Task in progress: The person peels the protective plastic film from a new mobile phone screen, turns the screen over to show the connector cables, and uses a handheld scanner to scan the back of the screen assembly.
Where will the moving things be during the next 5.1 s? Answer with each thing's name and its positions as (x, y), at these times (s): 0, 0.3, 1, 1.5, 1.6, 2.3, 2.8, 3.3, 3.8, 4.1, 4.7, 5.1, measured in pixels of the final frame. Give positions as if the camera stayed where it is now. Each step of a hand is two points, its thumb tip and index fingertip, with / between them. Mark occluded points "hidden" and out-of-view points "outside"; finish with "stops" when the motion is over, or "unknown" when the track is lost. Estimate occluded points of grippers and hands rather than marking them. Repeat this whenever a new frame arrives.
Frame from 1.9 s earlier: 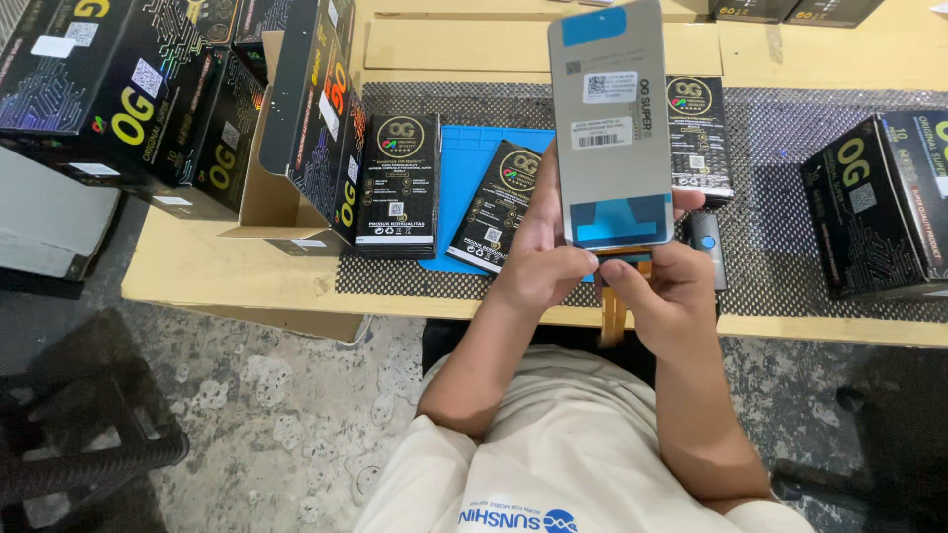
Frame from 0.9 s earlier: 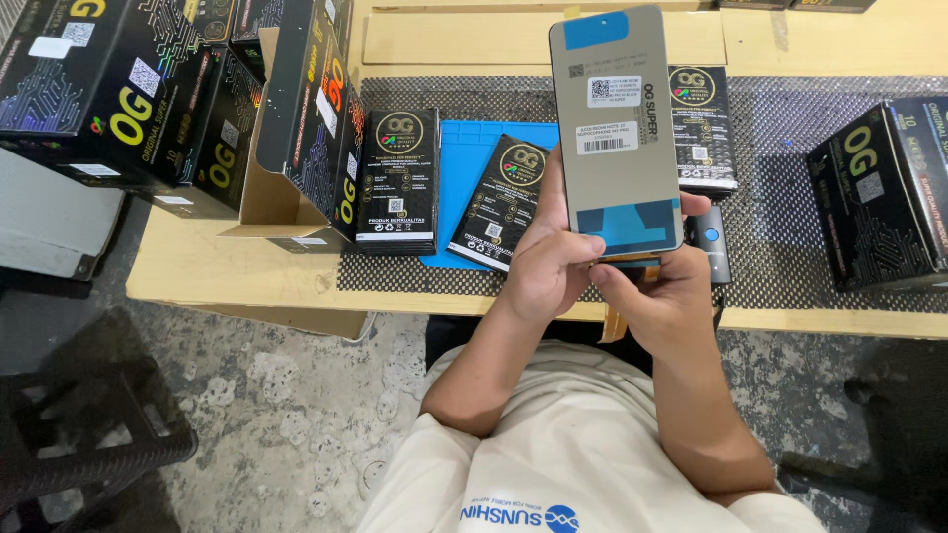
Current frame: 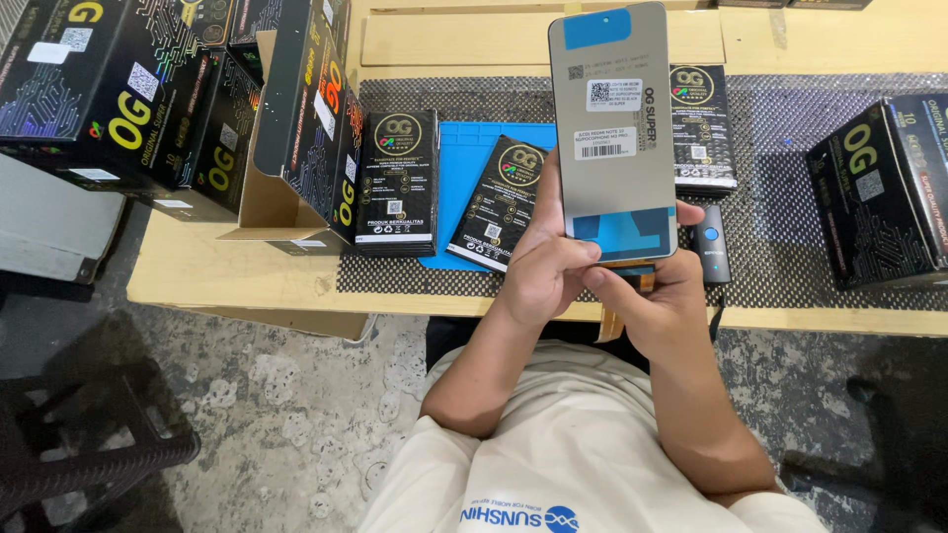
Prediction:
phone screen assembly with orange flex cable: (615, 136) (610, 135) (599, 133) (574, 110) (576, 107) (577, 111) (585, 122) (592, 127) (588, 123) (568, 120) (578, 122) (602, 131)
left hand: (599, 249)/(588, 121) (590, 246)/(579, 124) (583, 242)/(592, 136) (566, 206)/(562, 97) (565, 205)/(559, 97) (577, 196)/(573, 107) (587, 237)/(576, 127) (613, 237)/(590, 133) (580, 236)/(579, 136) (561, 217)/(564, 122) (597, 257)/(564, 121) (603, 277)/(583, 133)
right hand: (593, 275)/(592, 258) (606, 269)/(591, 260) (626, 259)/(637, 299) (585, 265)/(590, 280) (584, 279)/(588, 289) (620, 307)/(612, 302) (613, 254)/(627, 242) (614, 252)/(636, 241) (660, 284)/(653, 268) (604, 364)/(596, 341) (684, 388)/(607, 299) (717, 359)/(661, 263)

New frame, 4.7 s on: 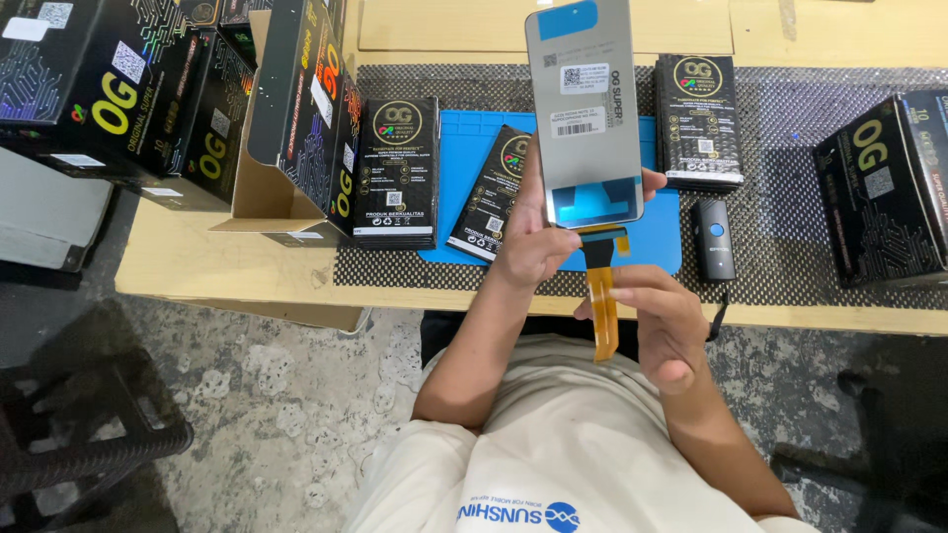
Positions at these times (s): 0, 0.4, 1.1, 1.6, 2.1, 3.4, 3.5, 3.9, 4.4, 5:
phone screen assembly with orange flex cable: (585, 116) (610, 126) (605, 124) (595, 113) (625, 148) (627, 149) (626, 159) (655, 200) (644, 243) (646, 241)
left hand: (601, 255)/(570, 115) (608, 276)/(589, 127) (606, 225)/(594, 127) (609, 201)/(586, 107) (645, 227)/(618, 143) (606, 224)/(624, 144) (606, 227)/(624, 148) (610, 239)/(643, 155) (607, 246)/(634, 173) (593, 231)/(610, 161)
right hand: (687, 390)/(610, 298) (721, 361)/(667, 262) (691, 326)/(649, 247) (633, 279)/(677, 212) (595, 253)/(697, 177) (610, 255)/(616, 215) (607, 247)/(651, 168) (673, 241)/(705, 166) (660, 316)/(672, 246) (652, 308)/(688, 315)

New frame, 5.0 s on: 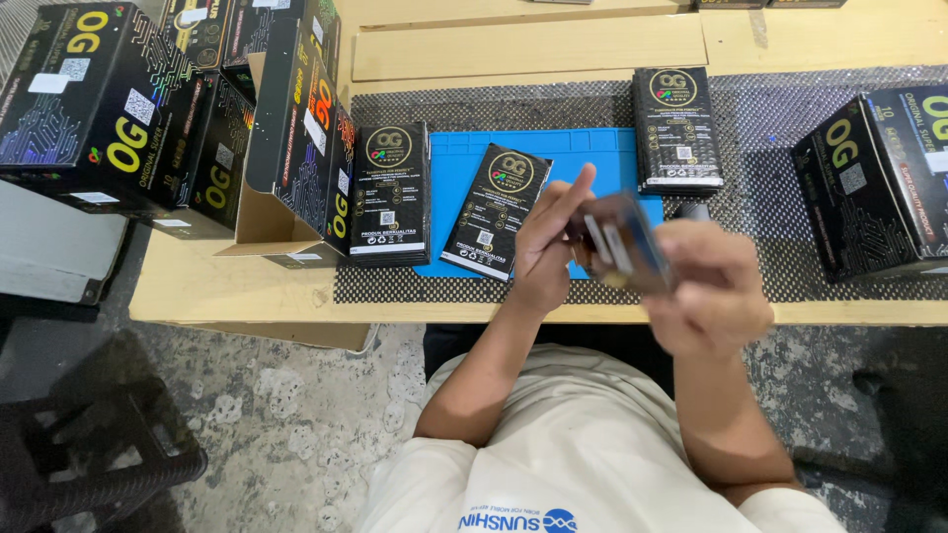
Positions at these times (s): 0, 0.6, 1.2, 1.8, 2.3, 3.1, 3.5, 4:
phone screen assembly with orange flex cable: (622, 244) (648, 144) (636, 172) (664, 219) (626, 276) (725, 216) (631, 203) (616, 211)
left hand: (575, 238)/(584, 171) (649, 258)/(604, 153) (651, 274)/(664, 241) (667, 332)/(687, 321) (636, 301)/(658, 323) (630, 294)/(657, 293) (573, 262)/(572, 249) (567, 266)/(565, 231)
right hand: (632, 308)/(664, 313) (651, 162)/(681, 108) (652, 174)/(623, 142) (665, 242)/(672, 171) (629, 296)/(600, 203) (749, 179)/(671, 112) (771, 177)/(726, 169) (707, 189)/(707, 190)

